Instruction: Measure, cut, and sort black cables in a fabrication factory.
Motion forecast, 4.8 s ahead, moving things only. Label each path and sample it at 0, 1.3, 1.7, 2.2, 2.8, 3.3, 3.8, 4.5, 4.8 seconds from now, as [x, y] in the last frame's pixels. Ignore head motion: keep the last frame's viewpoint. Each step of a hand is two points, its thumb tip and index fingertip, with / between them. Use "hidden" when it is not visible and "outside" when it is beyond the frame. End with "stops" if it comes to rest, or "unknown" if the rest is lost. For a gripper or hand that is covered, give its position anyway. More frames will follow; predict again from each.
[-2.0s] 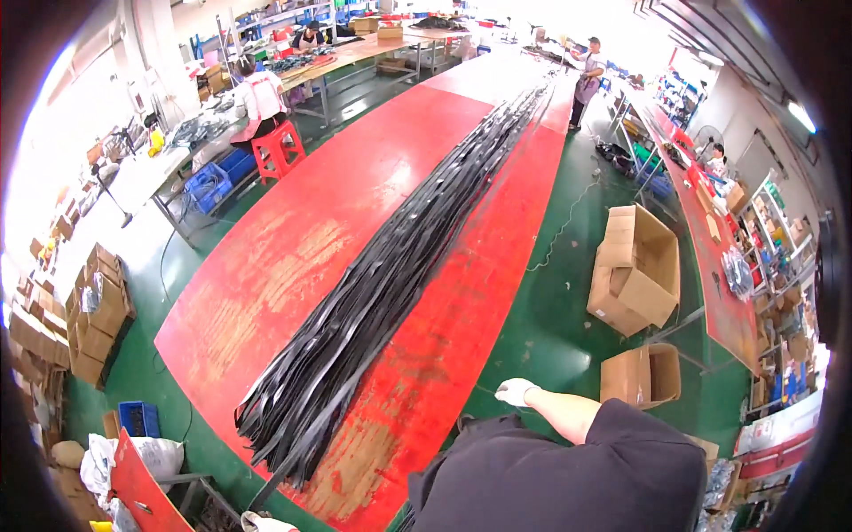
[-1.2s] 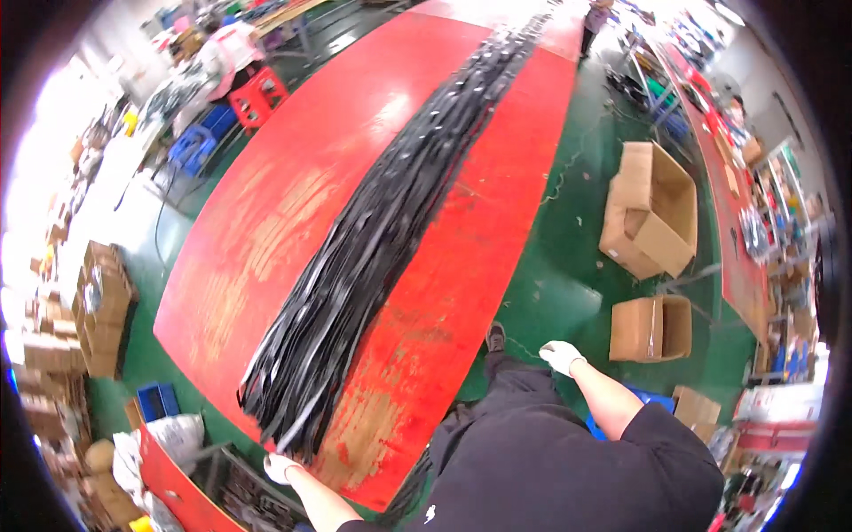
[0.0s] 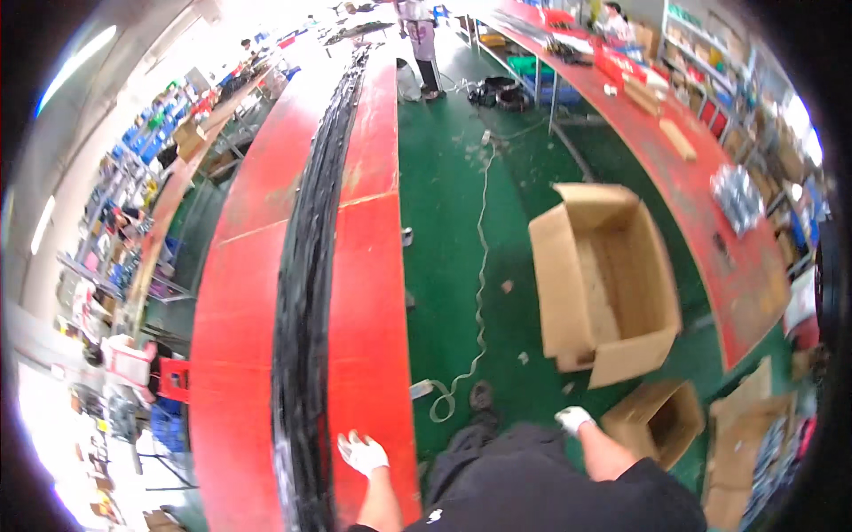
long flat black cable strip: hidden hidden hidden [399, 26] [389, 29] [389, 41] [382, 54] [385, 141] [378, 185]
left hand: [364, 440]/[352, 435] [376, 134]/[369, 135] [370, 96]/[364, 94] [384, 94]/[377, 94] [396, 39]/[391, 42] [397, 52]/[401, 55] [390, 61]/[394, 66] [443, 151]/[452, 155] [462, 217]/[475, 223]
right hand: [554, 414]/[556, 415] [469, 128]/[472, 134] [433, 78]/[434, 81] [406, 38]/[408, 34] [390, 34]/[387, 38] [382, 25]/[378, 28] [368, 41]/[363, 49] [308, 101]/[301, 110] [287, 132]/[281, 143]

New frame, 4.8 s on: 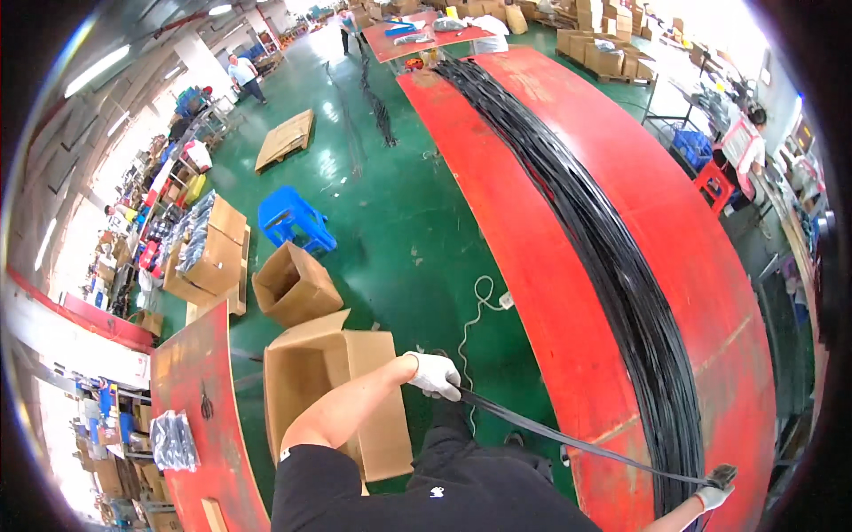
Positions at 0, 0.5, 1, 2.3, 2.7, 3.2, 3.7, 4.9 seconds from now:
long flat black cable strip: [586, 447] [519, 283] [475, 209] [431, 83] [418, 87] [416, 88] [416, 87] [454, 152]
left hand: [458, 399]/[444, 398] [410, 219]/[411, 223] [388, 153]/[391, 158] [413, 79]/[413, 83] [411, 80]/[410, 82] [411, 82]/[408, 83] [412, 83]/[410, 84] [417, 83]/[415, 85]
right hand: [732, 484]/[735, 468] [677, 377]/[676, 363] [647, 307]/[655, 297] [418, 84]/[426, 88] [410, 82]/[413, 87] [412, 85]/[414, 89] [412, 83]/[413, 88] [392, 138]/[391, 146]

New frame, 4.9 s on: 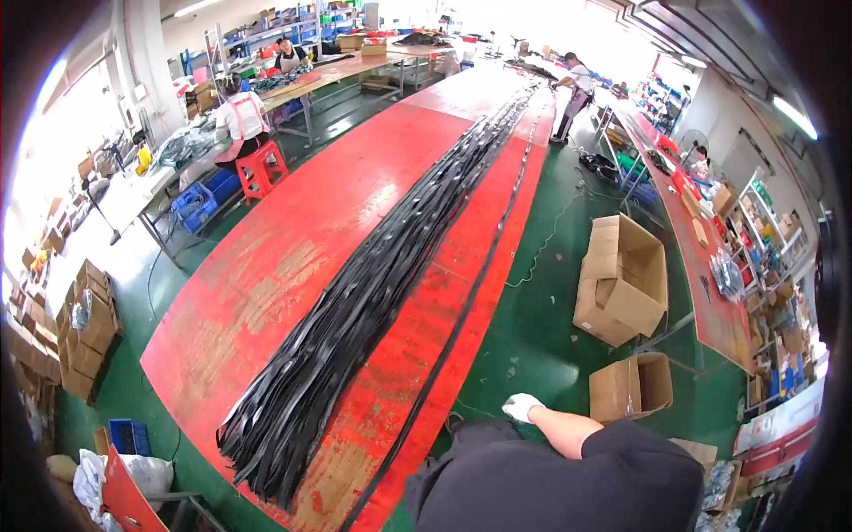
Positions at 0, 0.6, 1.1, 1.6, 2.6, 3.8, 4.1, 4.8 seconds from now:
long flat black cable strip: [467, 306] [461, 305] [459, 308] [460, 309] [456, 313] [453, 318] [439, 310] [374, 329]
left hand: outside outside outside outside outside outside outside [244, 500]/[245, 502]
right hand: [503, 410]/[506, 407] [479, 407]/[481, 406] [467, 411]/[469, 410] [465, 408]/[465, 405] [470, 408]/[471, 407] [468, 414]/[472, 413] [469, 411]/[473, 411] [505, 399]/[507, 399]

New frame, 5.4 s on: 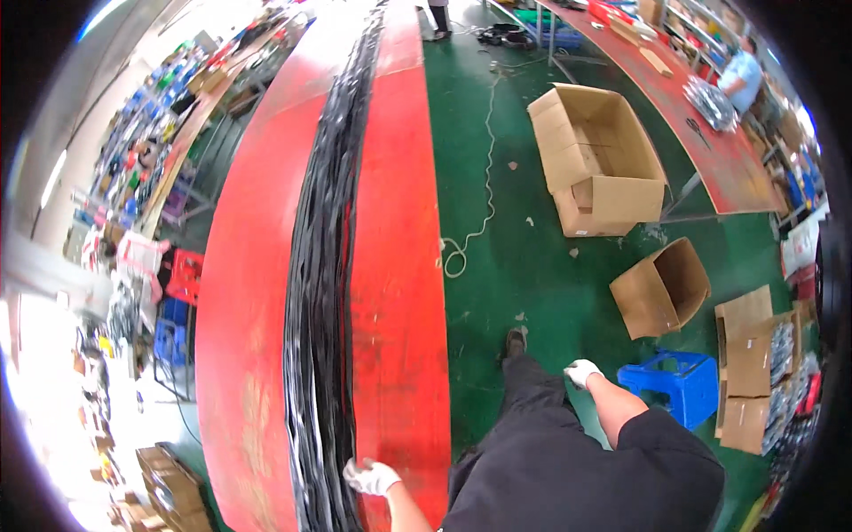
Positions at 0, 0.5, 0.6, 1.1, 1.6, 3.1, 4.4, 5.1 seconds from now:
long flat black cable strip: hidden hidden hidden hidden hidden outside [404, 6] [382, 36]
left hand: [364, 463]/[351, 462] [400, 267]/[390, 262] [403, 243]/[394, 238] [417, 92]/[413, 89] [408, 81]/[405, 85] outside [422, 31]/[418, 29] [443, 68]/[439, 70]
right hand: [564, 372]/[567, 376] [568, 231]/[567, 237] [563, 220]/[562, 225] [566, 151]/[566, 158] [536, 106]/[539, 111] outside outside [334, 12]/[327, 17]

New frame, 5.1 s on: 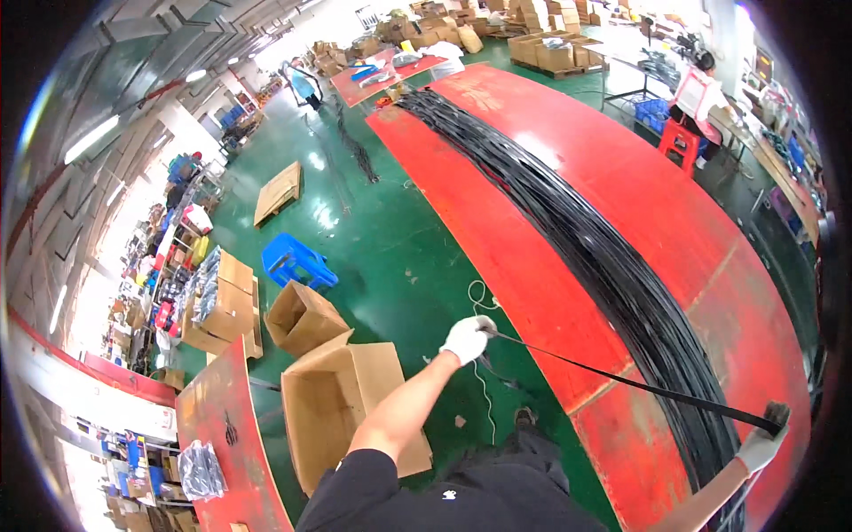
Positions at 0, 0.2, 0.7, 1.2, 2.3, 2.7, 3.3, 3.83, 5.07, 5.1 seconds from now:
long flat black cable strip: [639, 386] [611, 342] [521, 276] [467, 180] [394, 115] [404, 111] [392, 114] [386, 106] [393, 121] [393, 121]
left hand: [485, 332]/[491, 331] [435, 288]/[446, 281] [414, 191]/[422, 191] [381, 148]/[387, 147] [365, 100]/[370, 99] [360, 101]/[364, 102] [364, 96]/[365, 100] [368, 105]/[370, 108] [382, 120]/[381, 122] [382, 120]/[381, 122]
right hand: [782, 424]/[785, 407] [780, 392]/[779, 377] [681, 320]/[676, 309] [640, 247]/[636, 237] [438, 121]/[437, 119] [468, 129]/[466, 124] [408, 105]/[417, 107] [378, 108]/[379, 113] [391, 126]/[392, 130] [391, 126]/[391, 130]

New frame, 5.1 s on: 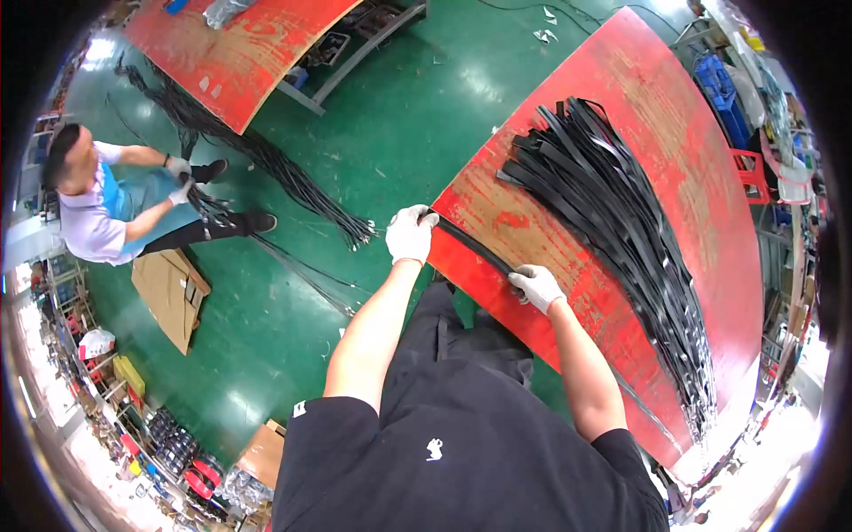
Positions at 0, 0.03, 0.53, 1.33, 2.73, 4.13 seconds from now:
long flat black cable strip: [559, 310] [559, 310] [561, 311] [555, 313] [625, 376] [638, 397]
left hand: [436, 217]/[425, 211] [436, 217]/[425, 212] [432, 212]/[427, 209] [432, 206]/[427, 206] [420, 195]/[414, 189] [491, 211]/[482, 205]
right hand: [513, 276]/[510, 280] [513, 276]/[510, 281] [513, 274]/[511, 280] [569, 312]/[577, 304] [548, 355]/[549, 352] [512, 400]/[507, 397]

